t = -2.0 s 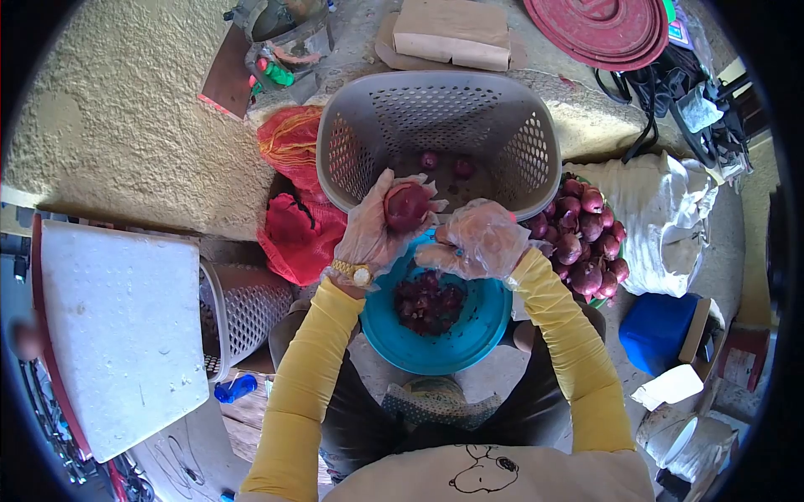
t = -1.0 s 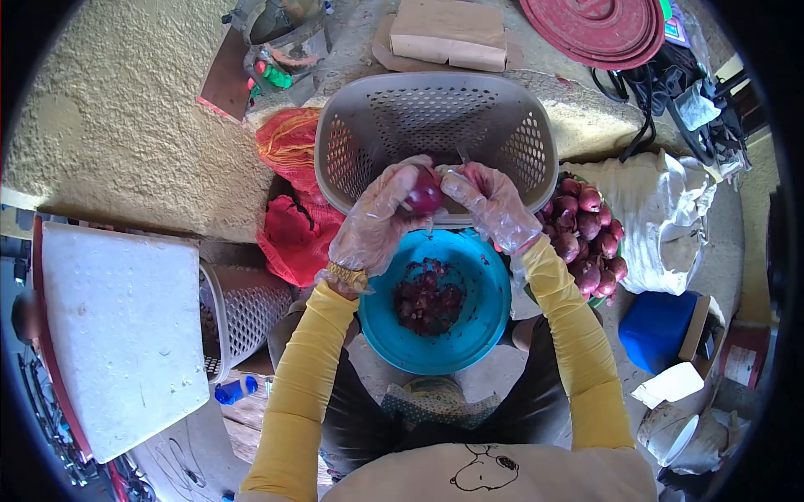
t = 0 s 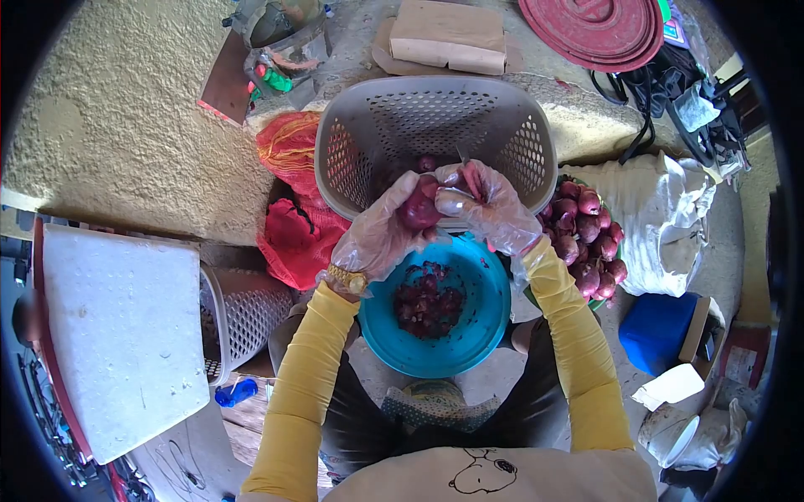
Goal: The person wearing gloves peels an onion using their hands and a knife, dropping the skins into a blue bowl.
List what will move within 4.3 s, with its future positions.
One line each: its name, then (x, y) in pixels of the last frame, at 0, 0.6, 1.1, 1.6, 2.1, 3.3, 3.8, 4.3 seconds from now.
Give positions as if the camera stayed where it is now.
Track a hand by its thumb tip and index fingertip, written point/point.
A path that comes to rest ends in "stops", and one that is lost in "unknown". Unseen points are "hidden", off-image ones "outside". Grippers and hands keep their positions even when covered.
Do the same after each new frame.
red onion: (420, 203) (413, 211) (412, 219) (414, 222) (390, 213) (404, 218) stops
pink utility knife: (472, 182) (457, 198) (460, 210) (451, 239) (447, 264) (527, 164) (556, 129) (600, 119)
left hand: (401, 174)/(438, 182) (394, 170)/(434, 183) (403, 178)/(442, 191) (397, 179)/(436, 198) (366, 174)/(407, 187) (391, 182)/(415, 192) stops
right hand: (440, 199)/(443, 187) (429, 239)/(452, 203) (428, 244)/(429, 203) (428, 270)/(446, 239) (412, 306)/(437, 278) (550, 134)/(531, 135) (566, 128)/(548, 107) (609, 131)/(594, 116)

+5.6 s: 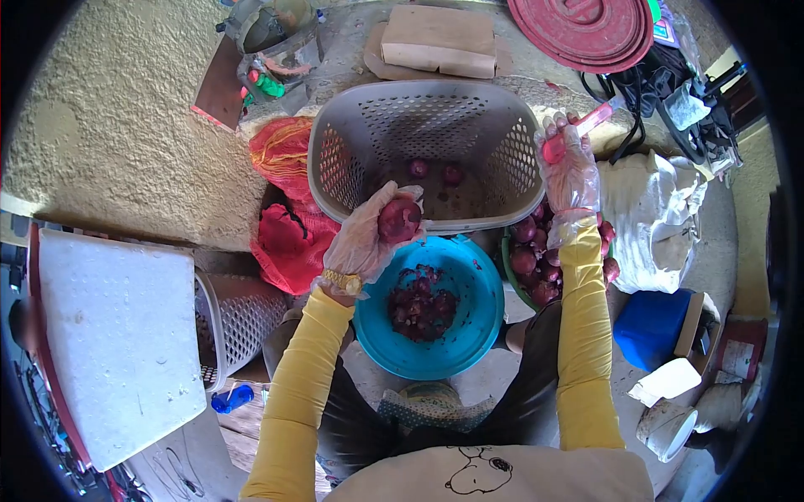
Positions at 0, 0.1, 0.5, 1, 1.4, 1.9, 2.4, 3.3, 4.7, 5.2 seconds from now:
pink utility knife: (577, 132) (577, 130) (564, 130) (575, 127) (572, 131) (561, 131) (540, 130) (457, 191) (447, 212) (448, 213)
left hand: (387, 185)/(411, 195) (387, 188)/(410, 197) (387, 186)/(411, 193) (385, 184)/(409, 193) (390, 186)/(414, 193) (393, 182)/(417, 190) (386, 180)/(416, 187) (387, 181)/(417, 185) (395, 184)/(425, 193) (395, 182)/(429, 194)
right hand: (571, 129)/(571, 117) (570, 130)/(566, 115) (568, 123)/(557, 113) (572, 129)/(567, 114) (570, 130)/(569, 116) (560, 128)/(553, 112) (552, 124)/(524, 119) (429, 215)/(454, 205) (429, 243)/(447, 201) (425, 249)/(447, 204)

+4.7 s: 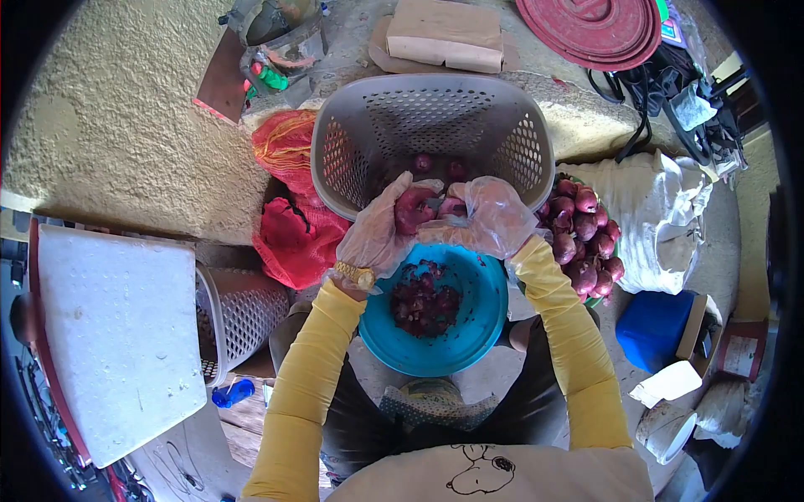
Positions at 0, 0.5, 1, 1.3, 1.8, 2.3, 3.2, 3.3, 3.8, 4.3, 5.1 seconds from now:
red onion: (415, 210) (416, 209) (414, 203) (398, 200) (408, 220) (418, 229) (417, 230) (417, 230) (417, 227) (421, 227) (410, 213)
pink utility knife: (452, 207) (454, 209) (448, 221) (433, 263) (461, 209) (457, 218) (456, 232) (456, 232) (456, 228) (456, 222) (444, 242)
left hand: (400, 178)/(430, 187) (400, 176)/(435, 189) (406, 178)/(426, 178) (384, 171)/(403, 175) (388, 169)/(416, 191) (413, 182)/(430, 207) (423, 241)/(426, 185) (426, 243)/(433, 194) (430, 224)/(425, 208) (411, 185)/(432, 206) (403, 178)/(418, 186)
right hand: (434, 239)/(453, 196) (430, 245)/(452, 199) (427, 249)/(440, 222) (412, 292)/(441, 266) (438, 257)/(459, 212) (445, 256)/(456, 204) (435, 268)/(461, 230) (435, 267)/(462, 232) (442, 259)/(459, 227) (438, 258)/(466, 216) (428, 270)/(454, 240)

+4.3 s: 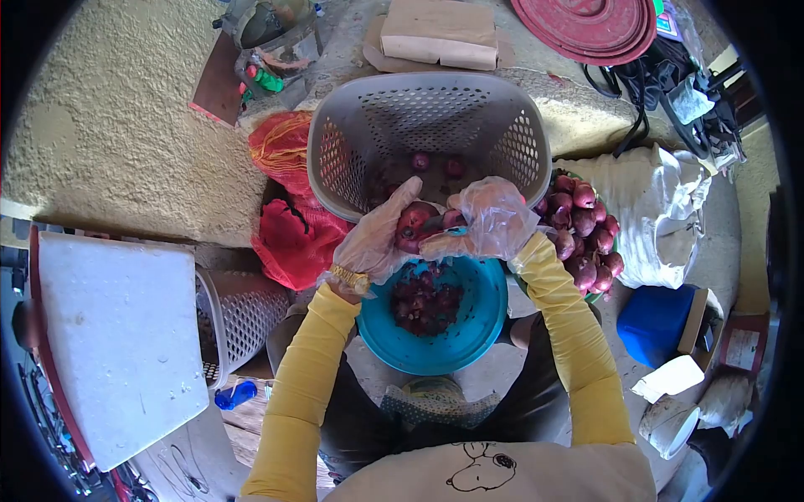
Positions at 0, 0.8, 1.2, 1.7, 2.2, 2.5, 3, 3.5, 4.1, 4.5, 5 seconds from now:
red onion: (417, 226) (406, 212) (398, 204) (396, 202) (410, 227) (410, 228) (410, 227) (410, 228) (414, 229) (398, 211) (403, 212)
pink utility knife: (452, 220) (441, 241) (434, 272) (442, 248) (452, 212) (452, 218) (453, 219) (454, 220) (451, 225) (433, 267) (444, 227)
left hand: (406, 184)/(428, 205) (398, 177)/(414, 185) (379, 170)/(393, 172) (378, 172)/(406, 181) (408, 182)/(429, 202) (411, 189)/(431, 204) (412, 192)/(430, 202) (414, 198)/(429, 205) (423, 223)/(427, 203) (381, 172)/(409, 185) (390, 175)/(412, 186)
right hand: (434, 256)/(463, 213) (425, 269)/(451, 238) (421, 295)/(450, 278) (430, 286)/(444, 253) (439, 251)/(454, 197) (438, 256)/(451, 209) (441, 255)/(453, 210) (440, 256)/(453, 216) (437, 251)/(454, 225) (419, 304)/(444, 269) (427, 279)/(444, 232)

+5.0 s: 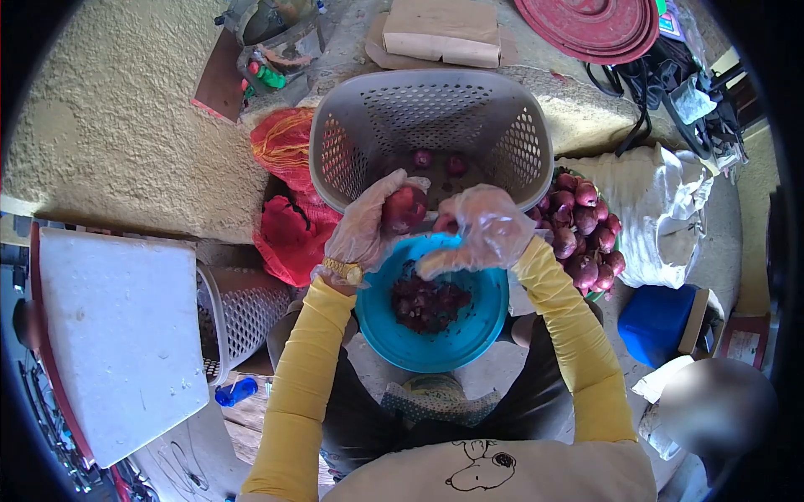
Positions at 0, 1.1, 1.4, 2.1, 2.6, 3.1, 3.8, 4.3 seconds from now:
pink utility knife: (446, 223) (449, 220) (440, 243) (451, 203) (451, 206) (447, 217) (433, 261) (456, 201)
left hand: (392, 171)/(414, 182) (413, 180)/(437, 196) (401, 176)/(421, 181) (401, 177)/(429, 184) (407, 181)/(432, 189) (405, 179)/(430, 187) (396, 175)/(420, 173) (421, 191)/(428, 178)
right hand: (428, 275)/(446, 229) (436, 244)/(450, 211) (425, 273)/(448, 239) (424, 239)/(458, 206) (421, 234)/(452, 207) (422, 241)/(444, 217) (428, 298)/(444, 259) (439, 236)/(464, 190)

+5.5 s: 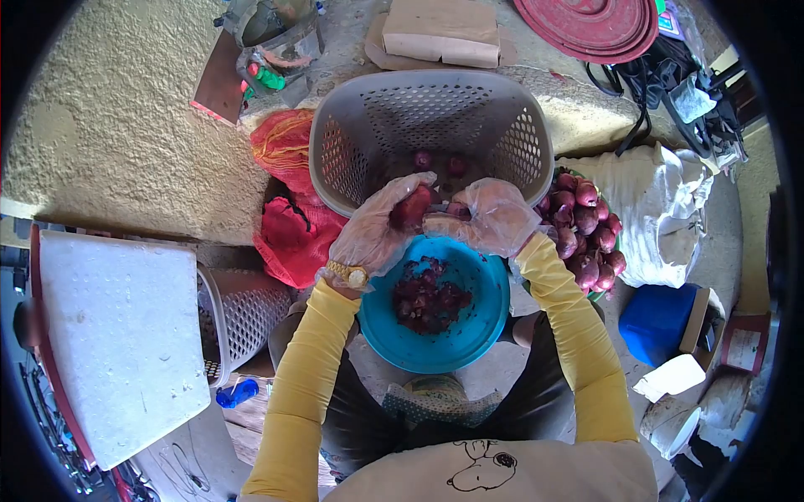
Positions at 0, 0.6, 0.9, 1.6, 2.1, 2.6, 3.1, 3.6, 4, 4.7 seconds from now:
pink utility knife: (457, 210) (437, 255) (453, 206) (453, 208) (454, 216) (434, 261) (451, 211) (449, 210) (450, 213) (443, 232)
left hand: (423, 201)/(428, 185) (387, 171)/(415, 176) (397, 175)/(423, 180) (401, 179)/(426, 185) (403, 179)/(432, 190) (385, 171)/(414, 176) (395, 177)/(419, 181) (404, 179)/(425, 187) stops
right hand: (435, 232)/(459, 212) (424, 288)/(450, 252) (425, 249)/(458, 212) (436, 239)/(456, 202) (431, 239)/(453, 212) (418, 293)/(442, 265) (427, 260)/(452, 216) (425, 249)/(455, 212) (428, 247)/(453, 209) (427, 260)/(451, 230)

